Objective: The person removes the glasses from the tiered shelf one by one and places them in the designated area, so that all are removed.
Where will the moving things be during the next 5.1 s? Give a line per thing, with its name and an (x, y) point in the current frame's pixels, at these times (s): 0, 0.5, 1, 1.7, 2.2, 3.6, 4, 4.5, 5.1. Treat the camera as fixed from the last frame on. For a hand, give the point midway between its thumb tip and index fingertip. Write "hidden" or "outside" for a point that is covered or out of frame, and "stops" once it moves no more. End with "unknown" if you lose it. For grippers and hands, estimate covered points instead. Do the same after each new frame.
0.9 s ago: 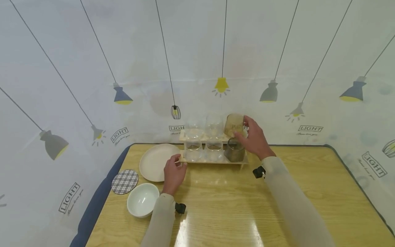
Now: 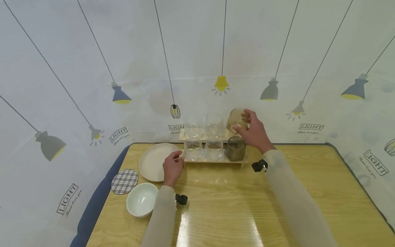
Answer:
amber glass: (237, 121) (235, 130) (218, 153) (196, 177) (193, 179) stops
right hand: (238, 118) (235, 126) (216, 150) (197, 173) (192, 175) (215, 133) (217, 121) stops

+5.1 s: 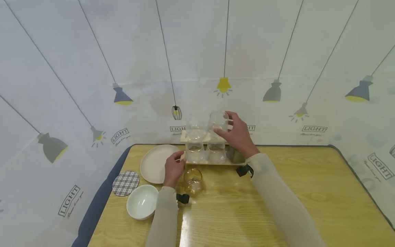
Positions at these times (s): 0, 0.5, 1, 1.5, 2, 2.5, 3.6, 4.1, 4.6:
clear faceted glass: (218, 123) (219, 143) (221, 171) (217, 181) stops
right hand: (219, 121) (221, 141) (221, 167) (217, 178) (216, 178) (215, 169) (199, 122) stops

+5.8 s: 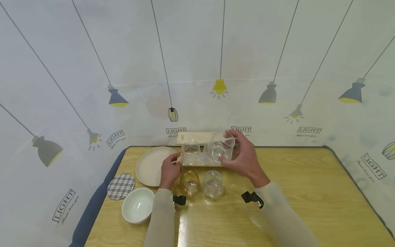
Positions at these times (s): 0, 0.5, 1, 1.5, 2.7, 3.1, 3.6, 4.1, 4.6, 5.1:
clear faceted glass: (220, 148) (236, 167) (241, 179) (237, 184) stops
smoky gray glass: (234, 151) (234, 151) (234, 151) (234, 151) (234, 151) (233, 152) (234, 152) (236, 152) (232, 162) (217, 181)
right hand: (221, 144) (236, 164) (240, 175) (236, 180) (240, 152) (234, 148) (234, 149) (236, 148) (231, 158) (217, 177)

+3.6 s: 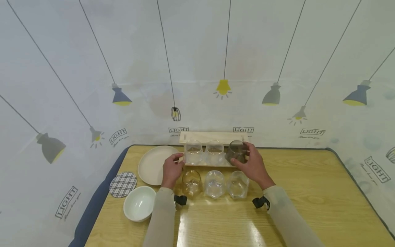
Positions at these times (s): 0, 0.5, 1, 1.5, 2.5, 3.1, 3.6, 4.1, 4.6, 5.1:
smoky gray glass: (236, 152) (239, 152) (235, 162) (219, 181) (192, 220) stops
right hand: (236, 149) (239, 149) (233, 159) (219, 177) (192, 216) (193, 211) (203, 186) (217, 155) (217, 143) (214, 147)

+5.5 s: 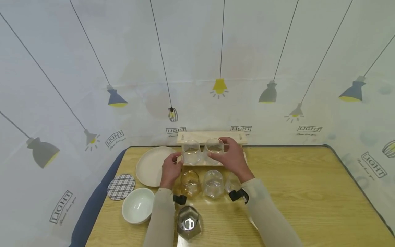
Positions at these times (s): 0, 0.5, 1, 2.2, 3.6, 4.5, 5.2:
clear gold-rimmed glass: (214, 150) (218, 161) (223, 189) (216, 212) stops
right hand: (213, 145) (218, 156) (220, 184) (212, 204) (209, 168) (194, 143) (191, 147)

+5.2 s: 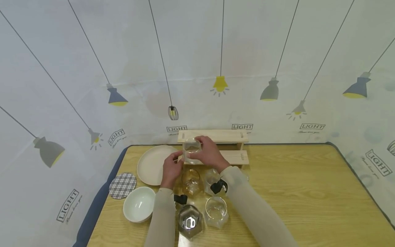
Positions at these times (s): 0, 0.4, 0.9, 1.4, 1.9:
clear gold-rimmed glass: (193, 151) (194, 152) (202, 156) (220, 172) (239, 197)
right hand: (192, 146) (192, 147) (200, 151) (219, 167) (236, 191)

